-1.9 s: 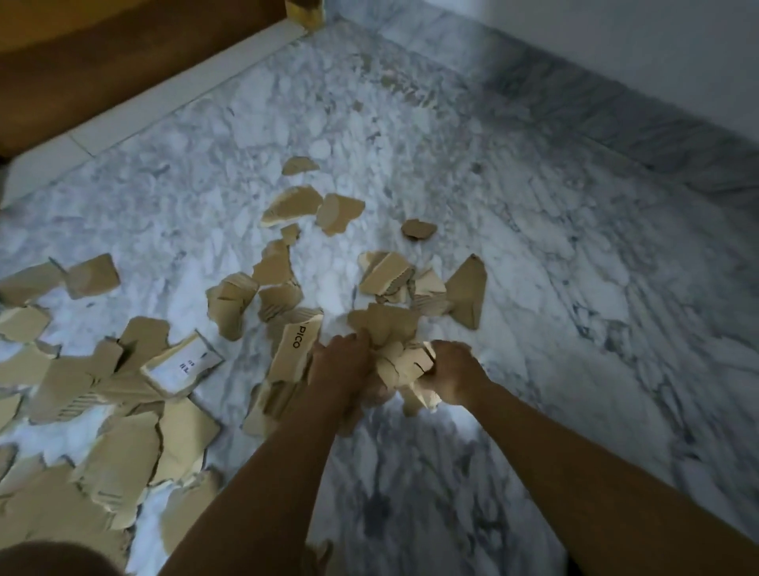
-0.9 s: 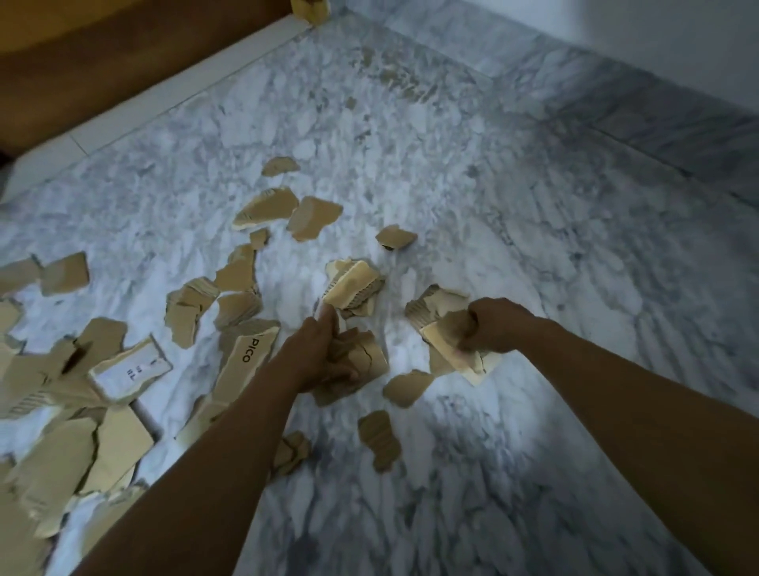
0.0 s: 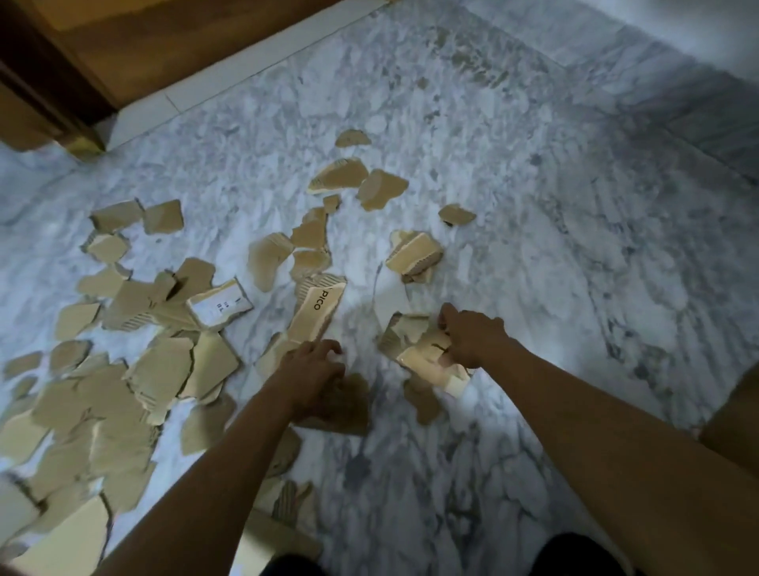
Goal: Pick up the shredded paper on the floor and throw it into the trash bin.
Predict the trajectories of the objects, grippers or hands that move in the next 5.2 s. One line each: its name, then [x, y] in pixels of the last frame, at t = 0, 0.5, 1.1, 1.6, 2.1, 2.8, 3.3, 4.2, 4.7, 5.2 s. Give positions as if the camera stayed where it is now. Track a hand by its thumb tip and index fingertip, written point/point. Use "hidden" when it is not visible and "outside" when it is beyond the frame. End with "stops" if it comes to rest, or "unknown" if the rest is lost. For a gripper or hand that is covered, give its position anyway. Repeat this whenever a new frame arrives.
bunch of torn cardboard pieces: [338, 401] [334, 376] [330, 317] [345, 349] [333, 317] [391, 317] [442, 341] [378, 290] [355, 279] [415, 221]
bunch of torn cardboard pieces: [427, 350] [429, 327] [404, 295] [405, 309] [409, 276] [432, 276] [503, 318] [478, 324] [450, 331] [432, 277]
left hand: [337, 402]/[342, 375] [333, 388]/[328, 360] [324, 342]/[318, 335] [340, 375]/[333, 367] [333, 350]/[326, 334] [377, 350]/[367, 344] [409, 341]/[416, 320] [380, 331]/[367, 299] [347, 323]/[346, 307] [404, 258]/[394, 248]
right hand: [439, 362]/[445, 325] [439, 338]/[456, 322] [421, 310]/[422, 285] [409, 316]/[406, 298] [437, 300]/[430, 291] [432, 289]/[443, 279] [499, 338]/[496, 322] [486, 329]/[481, 319] [448, 338]/[452, 305] [419, 277]/[453, 248]

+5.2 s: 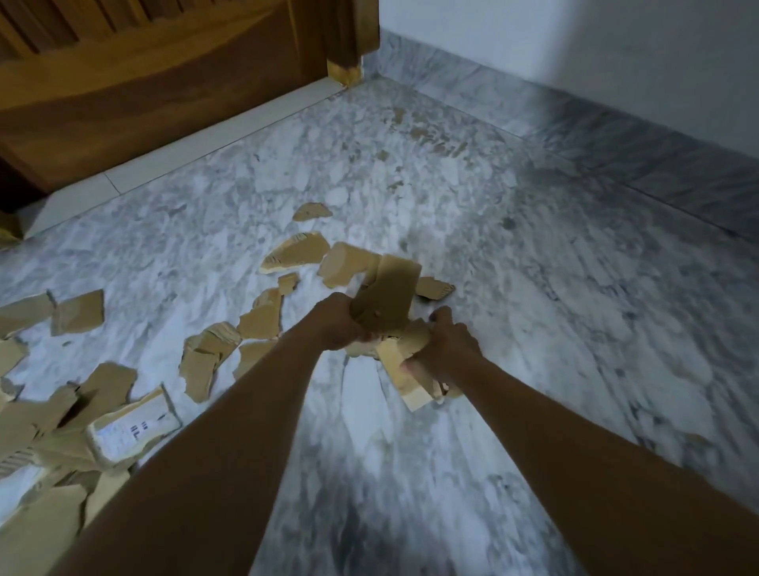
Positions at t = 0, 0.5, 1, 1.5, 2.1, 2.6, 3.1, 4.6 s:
bunch of torn cardboard pieces: [385, 297] [371, 296] [392, 336] [391, 342] [343, 373] [377, 414] [315, 408] [441, 305]
bunch of torn cardboard pieces: [413, 362] [467, 353] [421, 296] [433, 296] [445, 359] [438, 384] [437, 367] [561, 329]
left hand: [376, 343]/[364, 331] [362, 343]/[352, 325] [400, 360]/[362, 321] [408, 353]/[369, 327] [356, 406]/[344, 357] [374, 432]/[370, 395] [319, 444]/[299, 433] [480, 310]/[465, 315]
right hand: [396, 364]/[434, 325] [463, 360]/[470, 345] [425, 314]/[438, 290] [439, 296]/[450, 284] [437, 376]/[450, 360] [433, 392]/[451, 355] [430, 381]/[431, 362] [537, 311]/[531, 266]

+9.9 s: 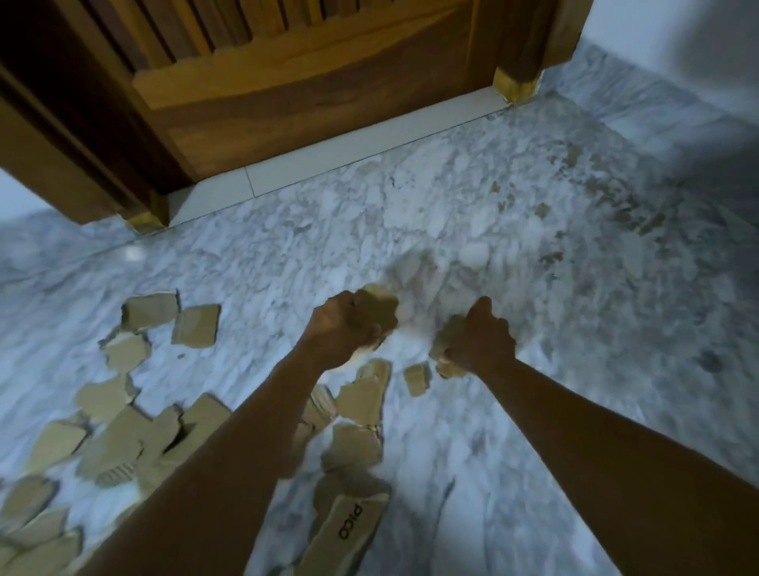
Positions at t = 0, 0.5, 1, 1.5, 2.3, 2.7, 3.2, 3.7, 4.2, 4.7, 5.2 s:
stack of brown cardboard scraps: [374, 315] [374, 386] [311, 369] [311, 405] [223, 384] [281, 428] [315, 411] [270, 406] [297, 556] [311, 525] [311, 520]
stack of brown cardboard scraps: [451, 347] [420, 390] [423, 403] [353, 441] [378, 404] [363, 427] [373, 433] [401, 430] [352, 394] [356, 397] [374, 502]
left hand: [383, 332]/[366, 315] [373, 413]/[368, 378] [315, 400]/[293, 348] [303, 430]/[287, 391] [233, 403]/[221, 409] [273, 473]/[272, 445] [309, 453]/[281, 387] [266, 441]/[249, 404] outside/[271, 528] [286, 563]/[293, 495] [285, 567]/[287, 497]
right hand: [442, 344]/[478, 308] [400, 383]/[412, 357] [410, 404]/[432, 379] [352, 473]/[359, 413] [374, 410]/[386, 410] [336, 447]/[365, 402] [356, 434]/[382, 406] [370, 416]/[392, 403] [330, 415]/[368, 363] [333, 428]/[350, 382] [365, 542]/[372, 459]

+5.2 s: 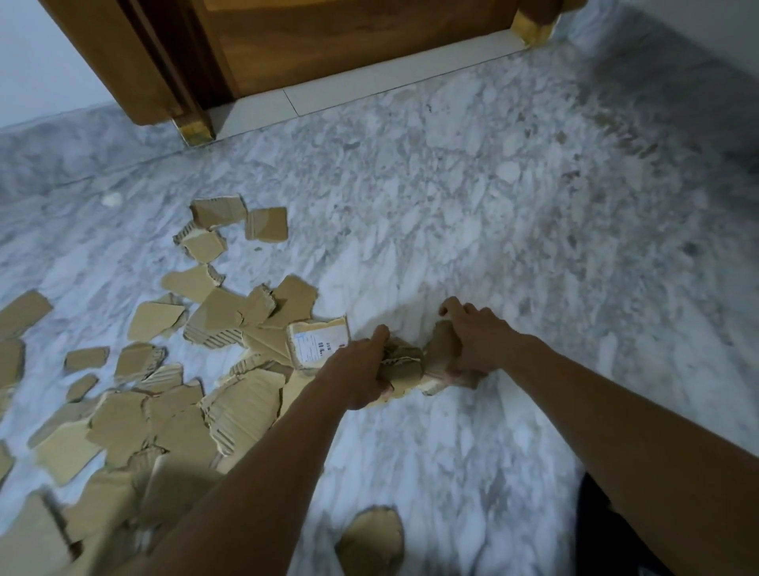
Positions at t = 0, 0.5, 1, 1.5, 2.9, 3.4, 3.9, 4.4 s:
stack of brown cardboard scraps: [398, 366] [369, 373] [390, 559] outside outside outside outside outside
stack of brown cardboard scraps: [445, 354] [476, 373] [561, 570] outside outside outside outside outside
left hand: [390, 390]/[385, 343] [367, 406]/[361, 379] outside/[371, 535] outside/[402, 575] outside outside outside outside
right hand: [448, 372]/[446, 319] [479, 397]/[491, 355] outside/[569, 575] outside outside/[424, 572] outside outside outside

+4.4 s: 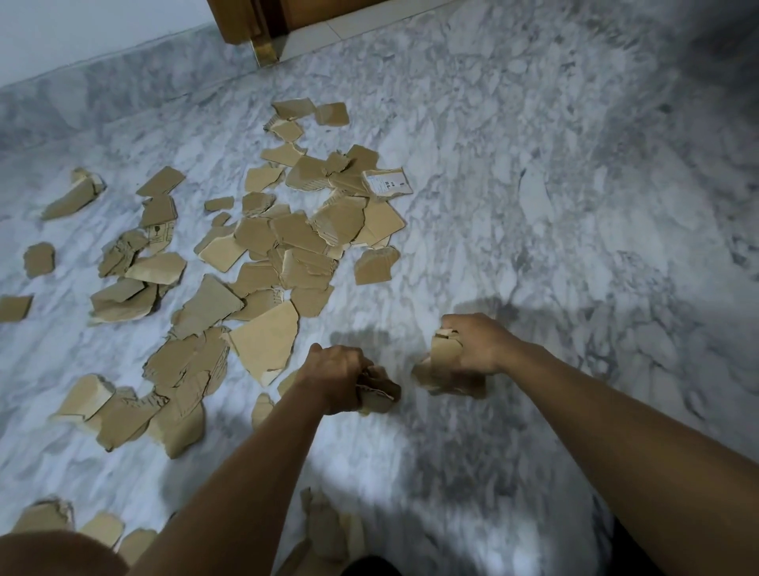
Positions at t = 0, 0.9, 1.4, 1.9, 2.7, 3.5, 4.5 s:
stack of brown cardboard scraps: [376, 390] [365, 317] [374, 320] [396, 308] [699, 298] hidden hidden
stack of brown cardboard scraps: [448, 366] [498, 327] [458, 366] [466, 378] outside hidden hidden
left hand: [363, 402]/[365, 376] [375, 342]/[370, 314] [382, 342]/[376, 312] [409, 330]/[401, 301] [729, 296]/[709, 296] unknown
right hand: [449, 371]/[451, 343] [496, 329]/[503, 305] [458, 358]/[467, 353] [459, 368]/[477, 356] outside unknown

